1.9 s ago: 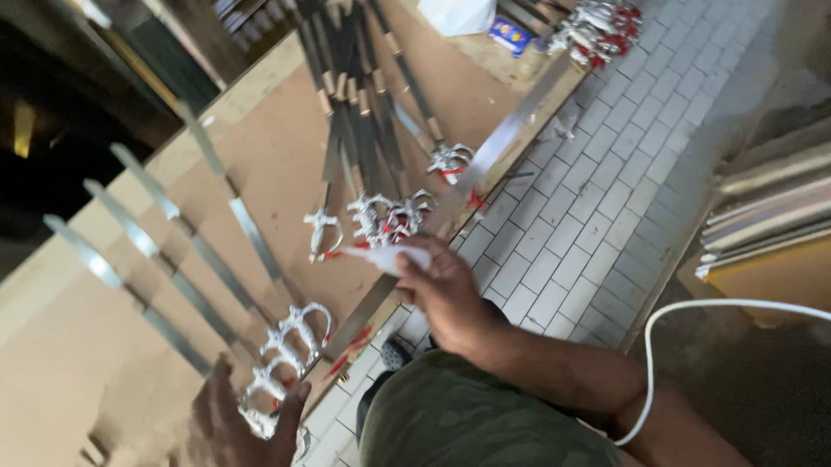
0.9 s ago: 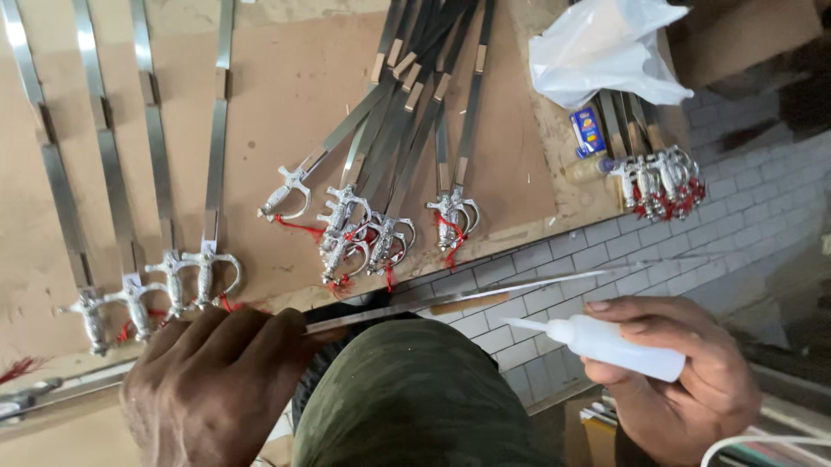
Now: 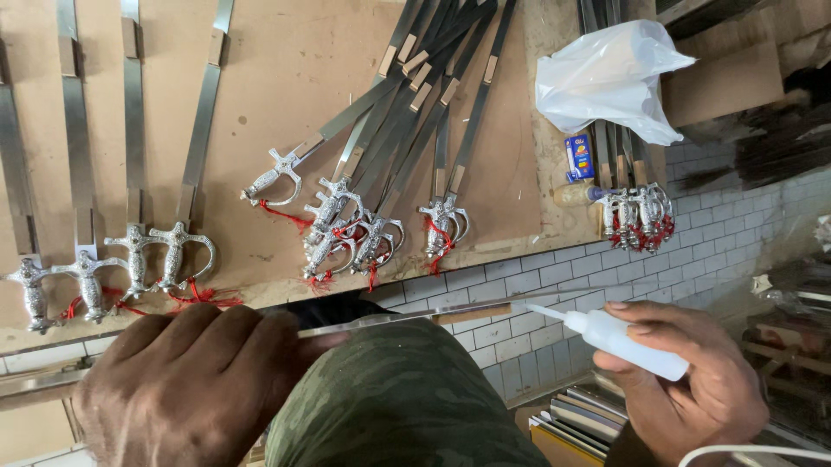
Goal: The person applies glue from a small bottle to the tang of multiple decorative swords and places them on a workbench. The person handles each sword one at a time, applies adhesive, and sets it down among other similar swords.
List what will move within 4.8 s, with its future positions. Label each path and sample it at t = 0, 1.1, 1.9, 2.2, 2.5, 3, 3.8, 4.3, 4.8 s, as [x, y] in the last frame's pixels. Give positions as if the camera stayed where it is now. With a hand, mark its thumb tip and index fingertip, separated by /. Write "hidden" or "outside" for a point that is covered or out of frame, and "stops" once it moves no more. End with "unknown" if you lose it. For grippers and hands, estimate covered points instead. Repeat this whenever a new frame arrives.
small white glue bottle: [623, 342] [575, 349] [613, 326] [610, 328] [588, 324] [595, 320] [524, 338] [379, 372] outside
silver-hilted sword with red tassel: [292, 336] [322, 339] [354, 254] [359, 282] [369, 295] [357, 173] [350, 109] stops
silver-hilted sword with red tassel: [205, 110] [205, 110] [205, 110] [205, 110] [205, 110] [205, 110] [202, 110] [152, 111] [36, 229]
left hand: [321, 334]/[272, 345] [384, 355]/[307, 349] [379, 267]/[325, 282] [394, 298]/[338, 302] [409, 304]/[346, 312] [375, 178]/[348, 167] [198, 241]/[158, 219] [120, 263]/[119, 262] outside
right hand: [601, 345]/[645, 325] [552, 344]/[593, 331] [603, 333]/[624, 323] [599, 330]/[628, 321] [570, 327]/[601, 318] [590, 321]/[606, 312] [521, 340]/[533, 333] [373, 381]/[400, 359] outside

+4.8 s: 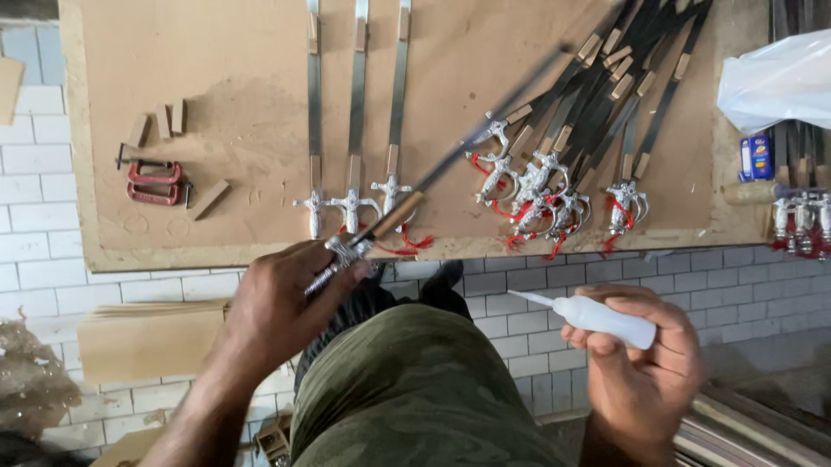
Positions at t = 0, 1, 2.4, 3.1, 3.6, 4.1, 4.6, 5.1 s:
small white glue bottle: [602, 320] [658, 394] [679, 363] [525, 271] [622, 335] [646, 416] [653, 432] [675, 461]
silver-hilted sword with red tassel: [467, 145] [618, 310] [661, 270] [549, 258] [400, 244] [379, 301] [384, 329] [375, 329]
left hand: [356, 271]/[328, 279] [412, 397]/[422, 349] [437, 357]/[449, 318] [414, 282]/[400, 222] [405, 250]/[396, 242] [381, 316]/[373, 291] [383, 348]/[372, 312] [400, 357]/[341, 331]
right hand: [601, 336]/[615, 307] [634, 381]/[683, 377] [669, 375]/[703, 355] [535, 282]/[530, 259] [629, 348]/[638, 328] [630, 421]/[667, 402] [629, 426]/[677, 422] outside/[704, 455]

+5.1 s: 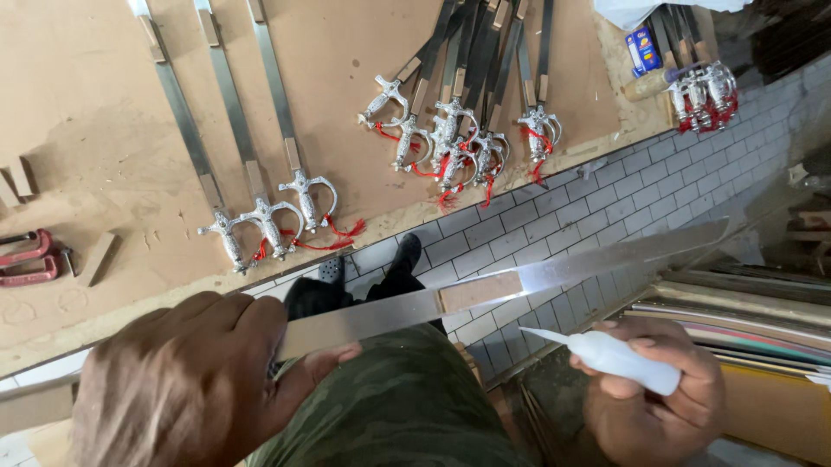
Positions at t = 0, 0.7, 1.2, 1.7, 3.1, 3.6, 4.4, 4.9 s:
small white glue bottle: [621, 361] [577, 343] [611, 317] [620, 280] [655, 158] [584, 158] [537, 339] [602, 311]
silver-hilted sword with red tassel: [299, 337] [311, 335] [300, 330] [315, 289] [445, 67] stops
silver-hilted sword with red tassel: [274, 75] [274, 75] [274, 75] [274, 75] [282, 81] [243, 68] [493, 265] [524, 242]
left hand: [328, 358]/[255, 354] [340, 355]/[271, 345] [336, 346]/[263, 341] [361, 291]/[296, 303] [347, 199]/[321, 184] [268, 190]/[273, 215] [334, 426]/[313, 367] [325, 414]/[304, 357]
right hand: [616, 376]/[645, 345] [555, 345]/[594, 326] [590, 316]/[630, 304] [604, 284]/[634, 271] [673, 163]/[654, 147] [603, 169]/[589, 142] [519, 354]/[535, 304] [576, 312]/[610, 285]

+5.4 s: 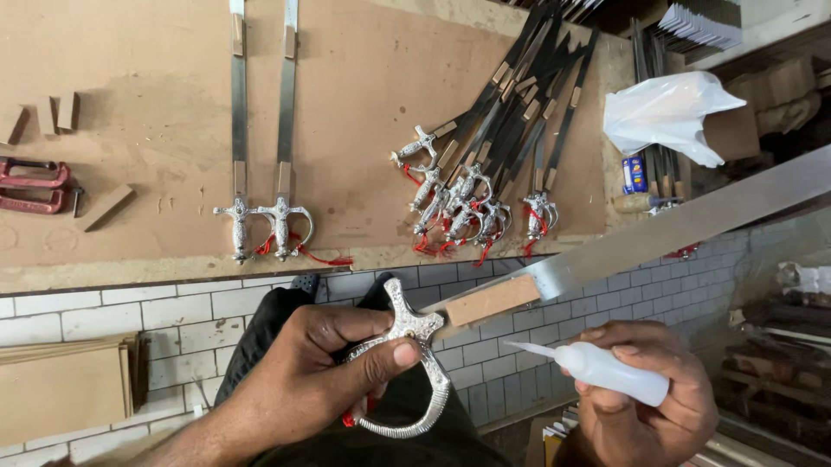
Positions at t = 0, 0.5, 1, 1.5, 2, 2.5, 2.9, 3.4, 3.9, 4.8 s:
small white glue bottle: [610, 372] [578, 356] [617, 318] [591, 221] [382, 195] [455, 254] [530, 314] [499, 341] [538, 328] [488, 348]
silver-hilted sword with red tassel: [649, 237] [598, 222] [569, 183] [521, 225] [317, 250] [164, 312] [140, 334] [200, 325] [196, 333] [231, 319]
left hand: [405, 357]/[416, 358] [424, 345]/[429, 344] [402, 332]/[392, 356] [337, 313]/[306, 341] [335, 202]/[308, 157] [235, 243]/[232, 239] [210, 333]/[151, 354] [277, 347]/[225, 358] [270, 360]/[195, 368] [307, 353]/[214, 371]
right hand: [610, 394]/[624, 356] [562, 358]/[590, 328] [597, 320]/[630, 300] [612, 244]/[584, 199] [400, 217]/[379, 188] [412, 213]/[396, 196] [533, 340]/[543, 302] [480, 355]/[504, 317] [522, 333]/[547, 311] [469, 356]/[498, 326]

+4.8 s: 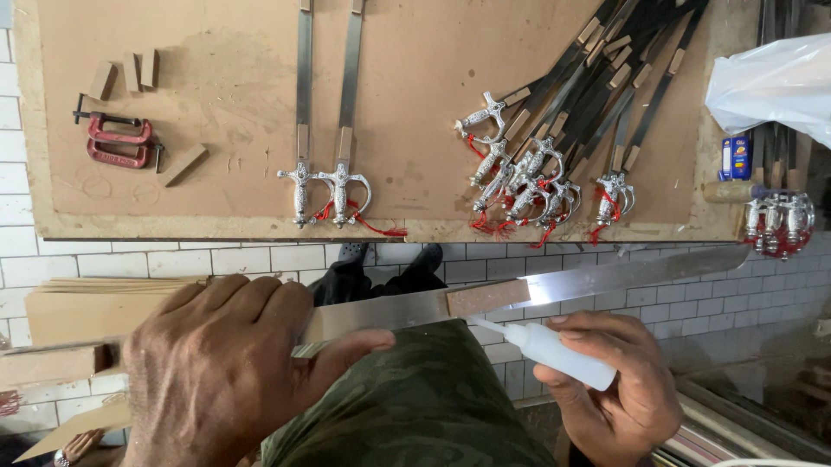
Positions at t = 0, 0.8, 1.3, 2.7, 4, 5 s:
small white glue bottle: [560, 354] [701, 300] [757, 299] [581, 260] [629, 347] [609, 373]
silver-hilted sword with red tassel: [312, 323] [382, 200] [454, 97] [467, 83] stops
silver-hilted sword with red tassel: [351, 71] [351, 71] [351, 71] [293, 164] [595, 272] [620, 221]
left hand: [370, 338]/[281, 345] [445, 205]/[391, 202] [474, 103]/[472, 70] [269, 245]/[252, 233] [424, 359]/[428, 324] [463, 302]/[484, 326]
right hand: [535, 359]/[574, 333] [712, 313]/[712, 295] [768, 302]/[760, 297] [594, 271]/[588, 254] [603, 348]/[648, 325] [586, 378]/[621, 339]

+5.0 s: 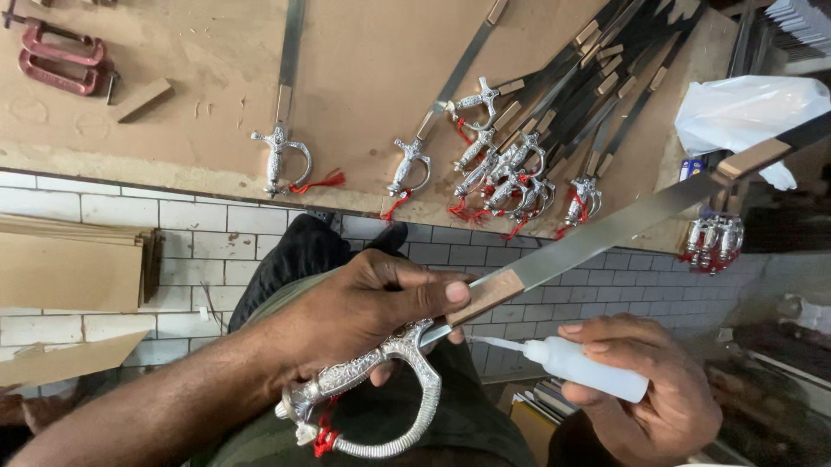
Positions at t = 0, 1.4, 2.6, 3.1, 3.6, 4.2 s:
small white glue bottle: [584, 368] [595, 379] [461, 223] [633, 347] [613, 379] [643, 385]
silver-hilted sword with red tassel: [617, 227] [665, 256] [505, 217] [377, 230] [387, 290] [349, 279]
left hand: [459, 290]/[471, 314] [439, 363]/[471, 313] [403, 250]/[389, 198] [362, 239]/[335, 229] [383, 304]/[359, 272] [372, 303]/[298, 289]
right hand: [562, 371]/[600, 338] [564, 383]/[617, 363] [474, 238]/[466, 209] [634, 363]/[646, 335] [588, 384]/[635, 364] [627, 383]/[670, 374]

